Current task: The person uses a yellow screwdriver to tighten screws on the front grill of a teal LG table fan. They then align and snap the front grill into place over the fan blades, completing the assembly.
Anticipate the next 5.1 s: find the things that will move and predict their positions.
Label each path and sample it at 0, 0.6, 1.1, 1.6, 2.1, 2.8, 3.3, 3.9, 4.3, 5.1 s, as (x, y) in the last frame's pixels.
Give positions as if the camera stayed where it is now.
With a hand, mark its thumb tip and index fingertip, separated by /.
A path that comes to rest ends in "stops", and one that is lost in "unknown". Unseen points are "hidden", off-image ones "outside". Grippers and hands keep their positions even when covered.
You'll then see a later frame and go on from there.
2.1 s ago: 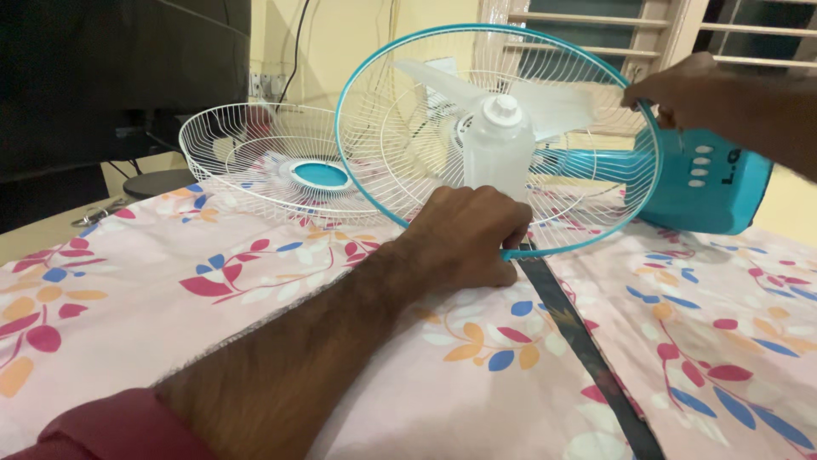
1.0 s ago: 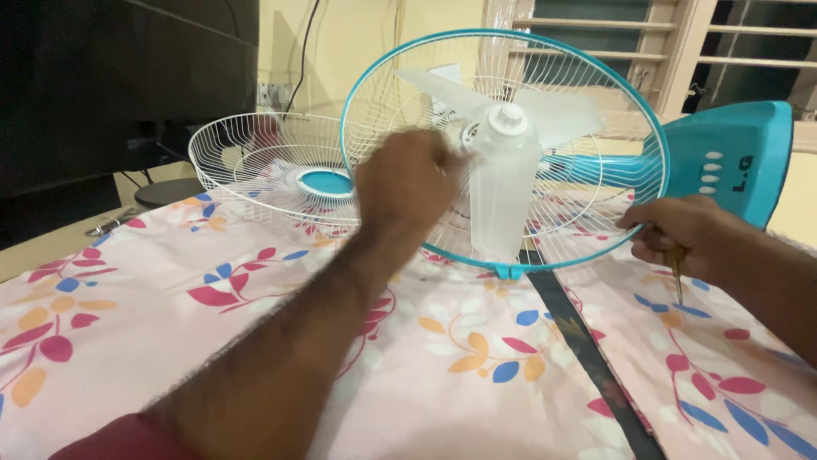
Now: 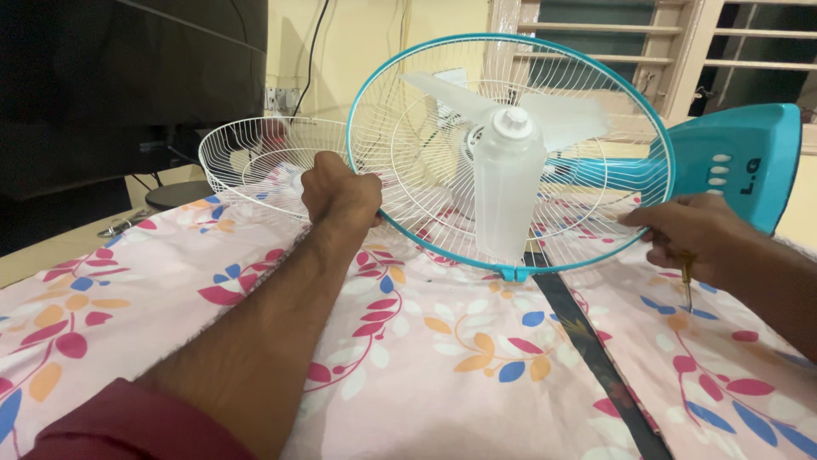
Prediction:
white wire front grill with teal LG cap: (291, 172) (291, 172) (296, 173) (288, 132) (318, 49) (403, 78) (546, 84) (544, 133) (552, 114) (534, 149)
yellow screwdriver: (687, 273) (714, 268) (712, 274) (709, 271) hidden hidden (707, 281) stops
left hand: (372, 183)/(353, 180) (337, 169)/(327, 165) (369, 251)/(361, 230) (351, 201)/(348, 202) (363, 190)/(361, 178) (380, 197)/(420, 173) (288, 65)/(271, 80) (423, 94)/(365, 114) (421, 73)/(353, 52) (400, 94)/(376, 139)
right hand: (630, 220)/(646, 228) (679, 214)/(703, 225) (725, 255)/(696, 237) (731, 259)/(686, 227) (563, 112)/(561, 108) (457, 26)/(465, 37) (773, 55)/(702, 44) (739, 129)/(678, 125) (743, 100)/(699, 117) (700, 125)/(678, 134)

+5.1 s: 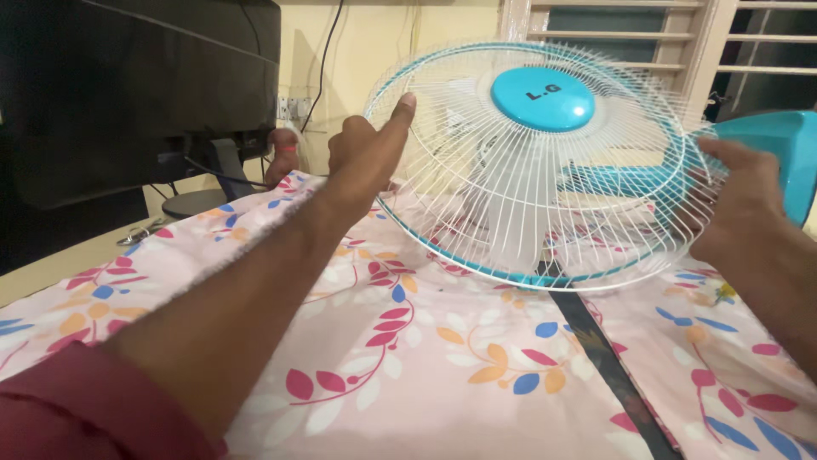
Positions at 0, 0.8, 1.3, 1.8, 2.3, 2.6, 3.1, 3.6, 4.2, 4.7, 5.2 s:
white wire front grill with teal LG cap: (541, 160) (528, 163) (526, 160) (522, 159) (519, 157) (519, 157) (519, 157) (522, 156) (529, 159) (528, 157) (524, 152)
left hand: (408, 105)/(384, 150) (413, 107)/(378, 142) (410, 104)/(370, 137) (406, 104)/(371, 137) (403, 107)/(365, 139) (405, 109)/(364, 139) (400, 112)/(355, 141) (403, 146)/(422, 182) (405, 148)/(396, 203) (399, 144)/(417, 184) (395, 140)/(428, 179)
right hand: (710, 134)/(688, 143) (690, 144)/(715, 165) (681, 140)/(713, 167) (673, 140)/(698, 161) (672, 129)/(673, 147) (675, 129)/(666, 148) (674, 131)/(651, 147) (685, 128)/(660, 148) (625, 198)/(605, 208) (622, 188)/(645, 198) (626, 179)/(705, 169)

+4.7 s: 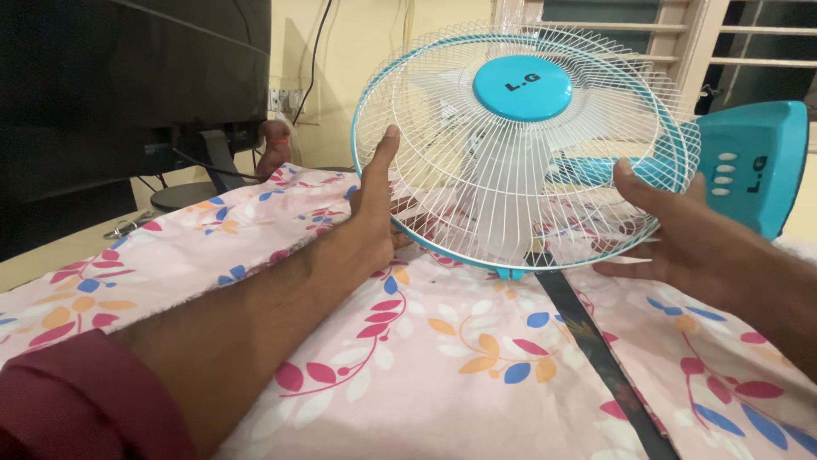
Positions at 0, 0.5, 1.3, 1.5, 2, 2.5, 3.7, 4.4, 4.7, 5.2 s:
left hand: (393, 131)/(412, 172) (388, 126)/(423, 167) (396, 143)/(341, 147) (401, 135)/(355, 143) (432, 105)/(397, 104) (417, 121)/(385, 120) (416, 122)/(375, 126) (418, 125)/(366, 136) stops
right hand: (617, 175)/(640, 185) (621, 166)/(699, 156) (615, 156)/(678, 178) (619, 145)/(673, 160) (645, 120)/(697, 143) (633, 125)/(668, 151) (638, 112)/(665, 135) (697, 132)/(674, 135) (666, 196)/(653, 186) (665, 218)/(632, 199)

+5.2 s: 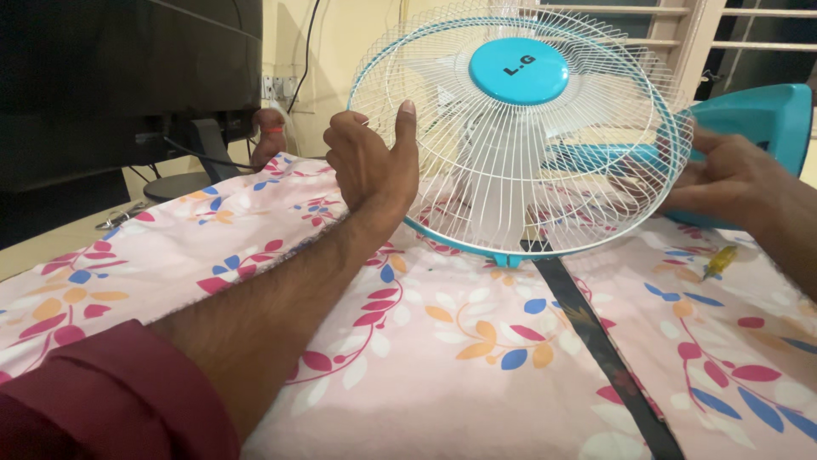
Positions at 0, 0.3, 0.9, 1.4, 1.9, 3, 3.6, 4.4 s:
left hand: (413, 109)/(362, 119) (412, 109)/(362, 121) (412, 108)/(361, 122) (403, 110)/(356, 126) (403, 111)/(356, 127) (400, 113)/(355, 128) (383, 112)/(336, 125) (345, 139)/(380, 149)
right hand: (666, 205)/(633, 185) (652, 206)/(638, 192) (683, 136)/(647, 133) (695, 153)/(658, 140) (674, 147)/(633, 160) (656, 165)/(619, 162) (708, 162)/(650, 156) (680, 136)/(652, 153)

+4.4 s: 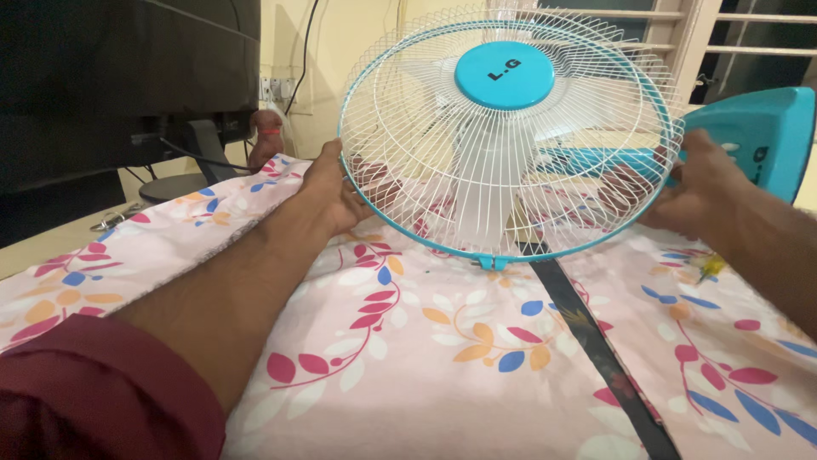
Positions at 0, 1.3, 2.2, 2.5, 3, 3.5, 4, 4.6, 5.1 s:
left hand: (340, 142)/(375, 152) (337, 140)/(376, 151) (329, 137)/(370, 150) (357, 104)/(396, 134) (375, 115)/(383, 148) (458, 102)/(384, 50) (337, 66)/(400, 77) (338, 64)/(307, 58) (351, 80)/(355, 106)
right hand: (672, 137)/(646, 154) (673, 140)/(659, 101) (667, 96)/(658, 114) (662, 96)/(606, 122) (654, 94)/(607, 120) (555, 123)/(619, 49) (647, 94)/(551, 69) (687, 75)/(680, 68) (647, 102)/(645, 94)

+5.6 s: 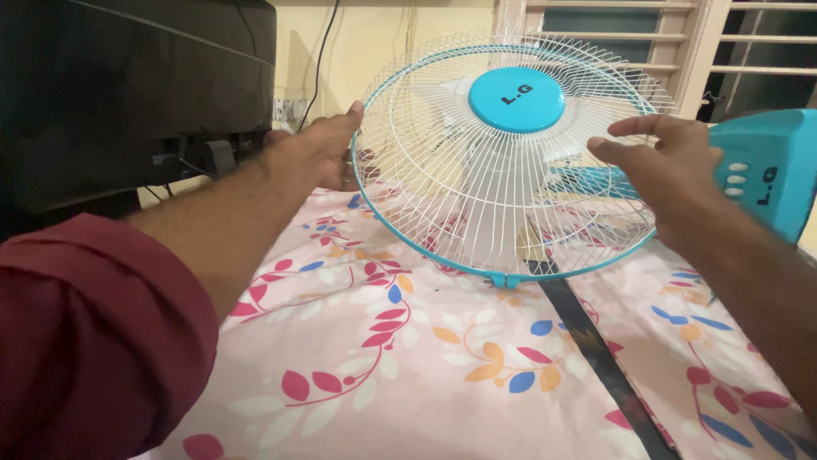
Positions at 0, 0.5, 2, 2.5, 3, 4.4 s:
left hand: (361, 108)/(371, 130) (366, 94)/(343, 117) (456, 131)/(354, 129) (454, 132)/(355, 129) (453, 129)/(360, 134) (419, 138)/(380, 175)
right hand: (594, 147)/(614, 136) (588, 154)/(611, 138) (700, 178)/(658, 180) (674, 154)/(630, 173) (664, 137)/(633, 165) (673, 182)/(664, 140)

